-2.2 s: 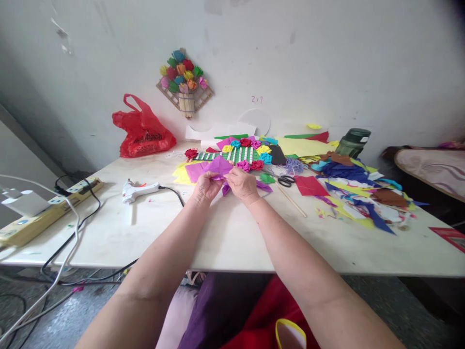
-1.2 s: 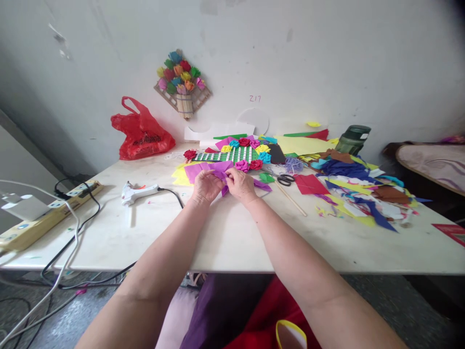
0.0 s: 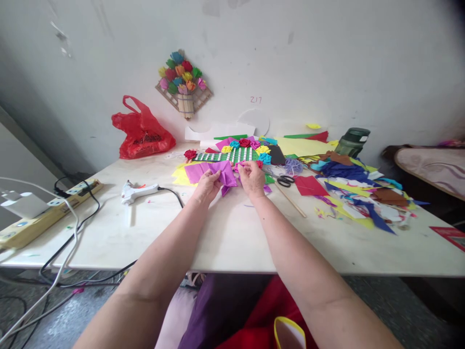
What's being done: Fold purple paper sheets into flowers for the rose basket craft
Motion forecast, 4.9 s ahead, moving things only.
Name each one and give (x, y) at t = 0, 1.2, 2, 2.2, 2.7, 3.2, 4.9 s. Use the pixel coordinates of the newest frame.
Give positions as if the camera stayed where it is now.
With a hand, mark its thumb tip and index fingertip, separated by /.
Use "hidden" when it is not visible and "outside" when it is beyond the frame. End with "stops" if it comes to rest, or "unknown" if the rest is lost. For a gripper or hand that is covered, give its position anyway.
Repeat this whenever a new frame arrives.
left hand: (221, 172)/(218, 169) (216, 170)/(213, 169) (220, 171)/(217, 169) (221, 171)/(218, 169) (227, 174)/(225, 173) (223, 170)/(224, 173) (228, 174)/(225, 178)
right hand: (239, 166)/(241, 165) (226, 181)/(227, 182) (230, 176)/(232, 184) (234, 170)/(236, 178) (228, 177)/(230, 179) (227, 179)/(231, 180) (228, 174)/(232, 181)

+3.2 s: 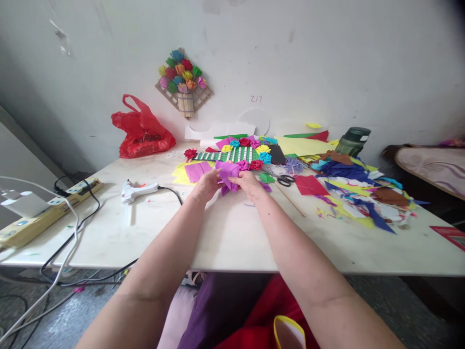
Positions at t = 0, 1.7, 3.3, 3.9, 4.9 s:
right hand: (227, 178)/(231, 180) (228, 173)/(232, 180) (229, 178)/(229, 178) (233, 169)/(232, 174) (231, 178)/(230, 176)

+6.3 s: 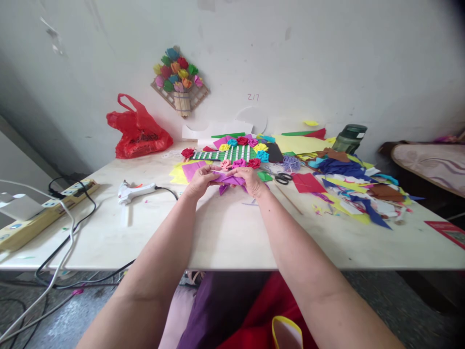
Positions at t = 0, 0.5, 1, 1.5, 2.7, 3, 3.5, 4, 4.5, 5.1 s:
left hand: (220, 175)/(221, 170) (220, 177)/(221, 168) (223, 177)/(222, 169) (222, 173)/(221, 178) (222, 170)/(222, 174) (222, 170)/(222, 173) (222, 176)/(219, 181) (224, 183)/(221, 183) (226, 183)/(223, 181) (223, 180)/(222, 179)
right hand: (234, 174)/(226, 175) (230, 171)/(229, 178) (230, 172)/(230, 179) (227, 179)/(231, 182) (229, 166)/(225, 176) (226, 173)/(228, 179) (225, 181)/(229, 185) (226, 180)/(227, 185) (228, 181)/(229, 181) (229, 180)/(228, 177)

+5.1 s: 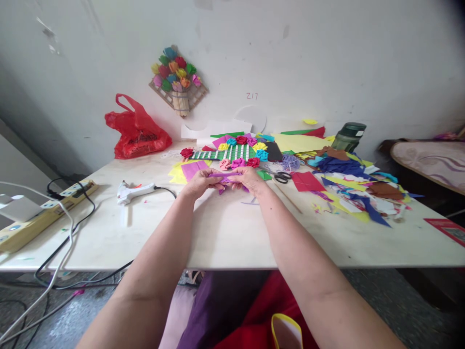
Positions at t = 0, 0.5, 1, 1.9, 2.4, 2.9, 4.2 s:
left hand: (222, 180)/(221, 178) (218, 177)/(219, 173) (217, 176)/(218, 172) (218, 179)/(221, 174) (227, 180)/(220, 189) (229, 184)/(221, 190) (223, 174)/(216, 182)
right hand: (228, 179)/(227, 176) (229, 175)/(226, 171) (233, 176)/(228, 173) (227, 176)/(228, 172) (226, 183)/(224, 181) (225, 182)/(224, 182) (238, 167)/(235, 168)

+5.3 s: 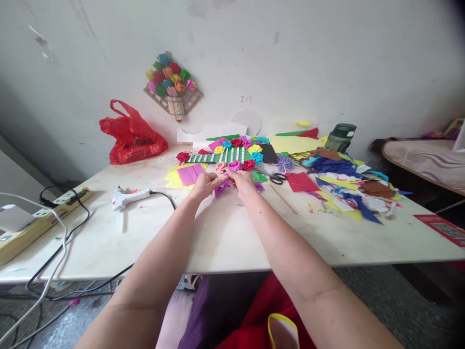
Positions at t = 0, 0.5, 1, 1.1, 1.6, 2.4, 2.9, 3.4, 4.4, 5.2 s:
left hand: (228, 177)/(217, 186) (229, 185)/(221, 192) (224, 179)/(221, 189) (226, 180)/(220, 187) (227, 182)/(224, 186) (221, 182)/(218, 186) (225, 184)/(221, 188) (226, 179)/(217, 188) (220, 181)/(213, 187) (207, 165)/(202, 176)
right hand: (224, 168)/(230, 175) (232, 166)/(239, 175) (226, 170)/(231, 180) (224, 171)/(229, 180) (226, 169)/(227, 176) (229, 167)/(228, 175) (222, 172)/(227, 177) (227, 168)/(231, 176) (222, 177)/(222, 177) (233, 169)/(232, 171)

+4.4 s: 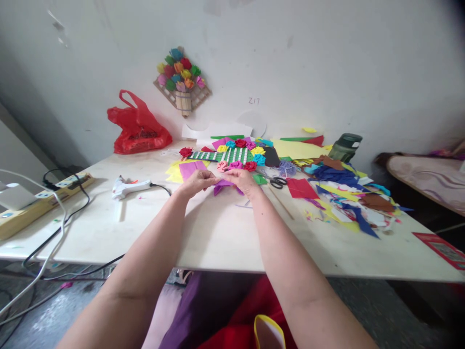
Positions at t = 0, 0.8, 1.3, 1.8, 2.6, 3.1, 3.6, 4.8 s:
folded purple crepe paper: (222, 180) (223, 180) (223, 180) (224, 180) (223, 181) (223, 181) (234, 180) (234, 180)
left hand: (220, 180)/(212, 185) (209, 162)/(203, 173) (197, 165)/(197, 166) (191, 176)/(190, 170) (193, 180)/(192, 175) (188, 176)/(185, 171) (180, 173)/(173, 169) (191, 163)/(188, 156)
right hand: (223, 176)/(223, 176) (235, 169)/(234, 170) (250, 166)/(248, 166) (244, 172)/(241, 170) (232, 175)/(232, 174) (219, 180)/(218, 178) (203, 201)/(203, 197) (203, 184)/(207, 189)

